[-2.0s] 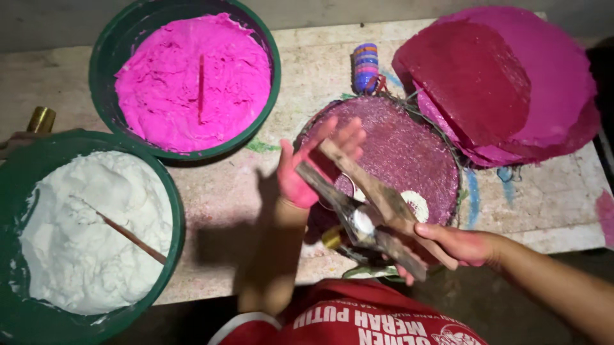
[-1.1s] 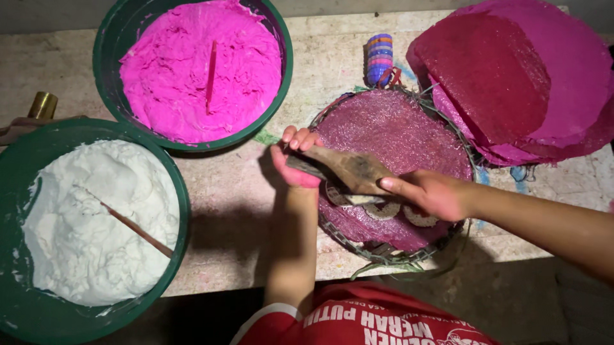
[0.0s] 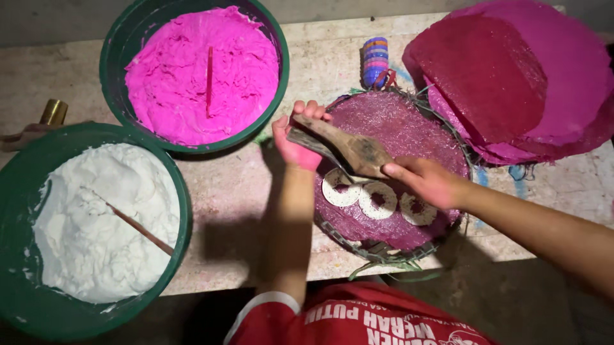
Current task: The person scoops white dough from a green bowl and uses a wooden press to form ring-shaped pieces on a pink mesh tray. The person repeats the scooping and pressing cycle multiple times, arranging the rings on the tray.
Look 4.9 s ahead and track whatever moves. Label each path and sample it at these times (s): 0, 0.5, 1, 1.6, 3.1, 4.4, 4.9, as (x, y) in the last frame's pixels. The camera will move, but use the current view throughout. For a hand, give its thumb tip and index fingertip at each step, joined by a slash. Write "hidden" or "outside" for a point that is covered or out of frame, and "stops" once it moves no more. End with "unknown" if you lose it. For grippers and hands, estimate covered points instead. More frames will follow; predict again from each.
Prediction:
wooden dough press with brass nozzle: (357, 156) (384, 136) (491, 166) (543, 197) (448, 183) (415, 154) (454, 135)
thin white guide ring: (342, 188) (349, 190) (371, 191) (361, 189) hidden hidden (415, 168)
left hand: (282, 117)/(297, 113) (321, 154)/(315, 141) (371, 203)/(355, 162) (359, 207)/(345, 153) (374, 106)/(426, 100) (331, 99)/(354, 119) (371, 103)/(398, 104)
right hand: (386, 167)/(390, 174) (415, 156)/(406, 157) (518, 208)/(471, 205) (561, 238)/(509, 219) (486, 192)/(467, 221) (439, 163)/(443, 175) (483, 147)/(498, 158)

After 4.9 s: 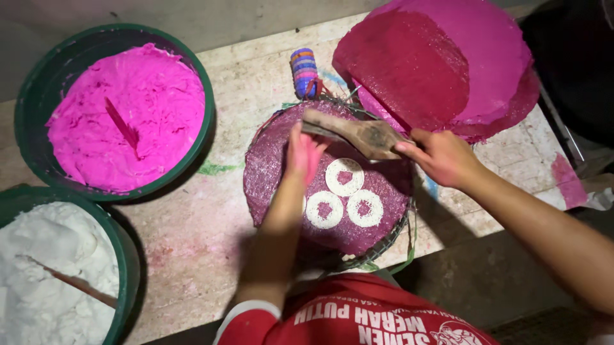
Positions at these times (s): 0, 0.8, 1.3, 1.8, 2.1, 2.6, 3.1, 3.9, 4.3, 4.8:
wooden dough press with brass nozzle: (372, 139) (485, 152) (403, 223) outside outside (335, 262) (276, 272) outside outside outside
brown wooden spatula: (77, 284) (77, 284) (77, 284) (77, 284) (77, 284) (77, 284) (77, 284) (69, 243) (54, 265) (35, 314)
thin white guide ring: (344, 177) (370, 167) (379, 162) stops
left hand: (294, 122)/(321, 117) (367, 187)/(371, 135) (409, 255)/(443, 243) outside outside (343, 301)/(349, 292) (300, 306)/(296, 297) (26, 326)/outside (6, 333)/outside outside
right hand: (398, 147)/(418, 152) (518, 183)/(477, 189) (447, 258)/(466, 230) outside outside/(408, 342) (413, 214)/(389, 207) (382, 281)/(359, 315) (79, 237)/(80, 229) (58, 268)/(77, 259) (77, 288)/(48, 302)

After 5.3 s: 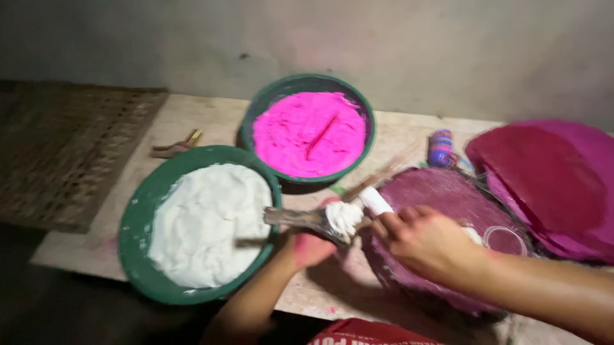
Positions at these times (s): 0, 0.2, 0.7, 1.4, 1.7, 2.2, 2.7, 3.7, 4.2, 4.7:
wooden dough press with brass nozzle: (341, 211) (377, 209) (446, 220) (477, 234) (446, 201) (433, 180) (302, 144) (497, 253) (554, 256) (593, 259)
brown wooden spatula: (374, 222) (448, 232) (518, 259) (509, 278) (494, 253) (473, 222) (383, 241) (247, 232) stops
left hand: (350, 228)/(346, 202) (377, 220)/(372, 191) (448, 228)/(449, 195) (483, 251)/(485, 213) (463, 209)/(450, 180) (453, 192)/(424, 142) (323, 159)/(317, 167) (507, 268)/(518, 241) (518, 262)/(524, 254) (462, 249)/(441, 207)
right hand: (403, 243)/(374, 213) (496, 256)/(472, 221) (579, 298)/(566, 260) (499, 283)/(509, 274) (565, 300)/(532, 259) (496, 248)/(492, 222) (409, 259)/(390, 238) (594, 309)/(612, 274) outside outside/(577, 275)

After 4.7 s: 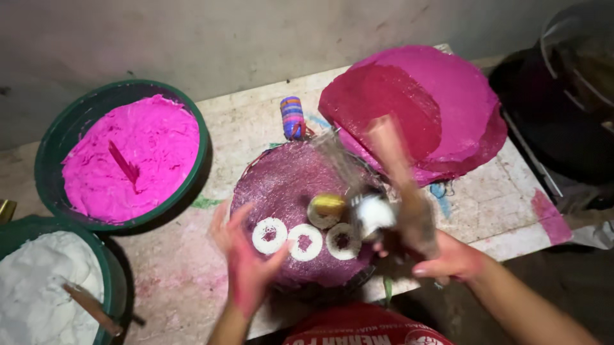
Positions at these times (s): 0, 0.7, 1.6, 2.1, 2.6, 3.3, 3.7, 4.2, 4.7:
wooden dough press with brass nozzle: (389, 211) (439, 211) (381, 212) (375, 234) (359, 239) (277, 261) (271, 267) (266, 255) (287, 247)
thin white guide ring: (306, 243) (306, 243) (306, 243) (265, 280) (276, 280) stops
left hand: (284, 246)/(247, 214) (236, 219)/(234, 201) (262, 241)/(259, 227) (274, 275)/(262, 264) (271, 243)/(262, 230) (199, 246)/(207, 240) (200, 250)/(208, 247) (193, 235)/(202, 237) (217, 231)/(224, 229)
right hand: (417, 274)/(385, 228) (410, 272)/(400, 239) (367, 273)/(357, 253) (351, 293)/(341, 271) (372, 294)/(350, 279) (308, 254)/(337, 281) (296, 267)/(328, 281) (291, 265)/(306, 257) (312, 253)/(328, 253)

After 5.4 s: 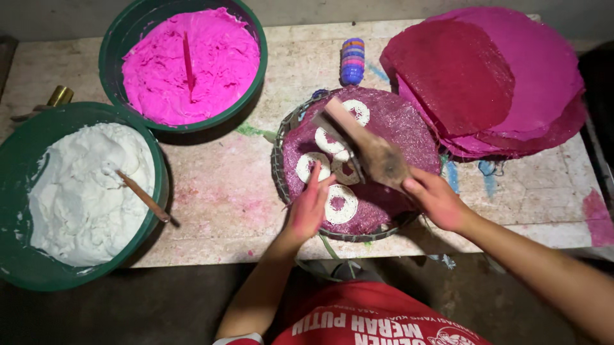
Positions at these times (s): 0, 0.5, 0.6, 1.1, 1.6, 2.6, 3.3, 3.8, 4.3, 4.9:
wooden dough press with brass nozzle: (372, 158) (438, 173) (451, 173) (495, 191) (399, 180) (381, 173) (388, 167) (412, 161) (474, 174) (468, 191)
thin white guide ring: (339, 204) (347, 199) (364, 193) (373, 193) (373, 193) (373, 193) (373, 193) (373, 193) (382, 190) hidden
left hand: (324, 187)/(314, 165) (354, 219)/(339, 168) (370, 215)/(360, 164) (378, 197)/(369, 187) (328, 106)/(359, 120) (311, 125)/(330, 142) (320, 123)/(338, 137) (354, 148)/(366, 156) (386, 216)/(397, 155) (422, 200)/(433, 159)
right hand: (405, 181)/(395, 173) (466, 205)/(431, 205) (479, 207)/(438, 209) (517, 232)/(473, 220) (436, 186)/(421, 212) (404, 183)/(417, 189) (416, 179)/(428, 189) (439, 178)/(445, 190) (500, 205)/(473, 207) (475, 230)/(471, 214)

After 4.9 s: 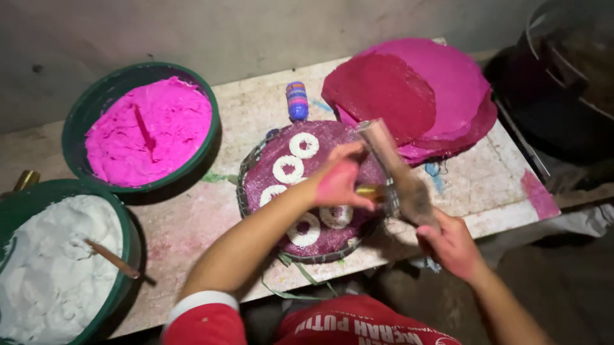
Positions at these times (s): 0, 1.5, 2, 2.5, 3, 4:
wooden dough press with brass nozzle: (405, 194) outside outside (107, 229) (103, 193) outside
brown wooden spatula: (111, 258) (123, 245) (102, 221) (149, 223) (174, 224) hidden
left hand: (371, 210)/(370, 172) (17, 327)/outside (12, 302)/outside (123, 238)/(96, 211) (129, 201)/(54, 182) (21, 280)/(41, 262)
right hand: (417, 227)/(415, 213) (79, 244)/(82, 233) (98, 210)/(115, 214) (164, 242)/(137, 232) (190, 241)/(178, 223) (20, 205)/outside

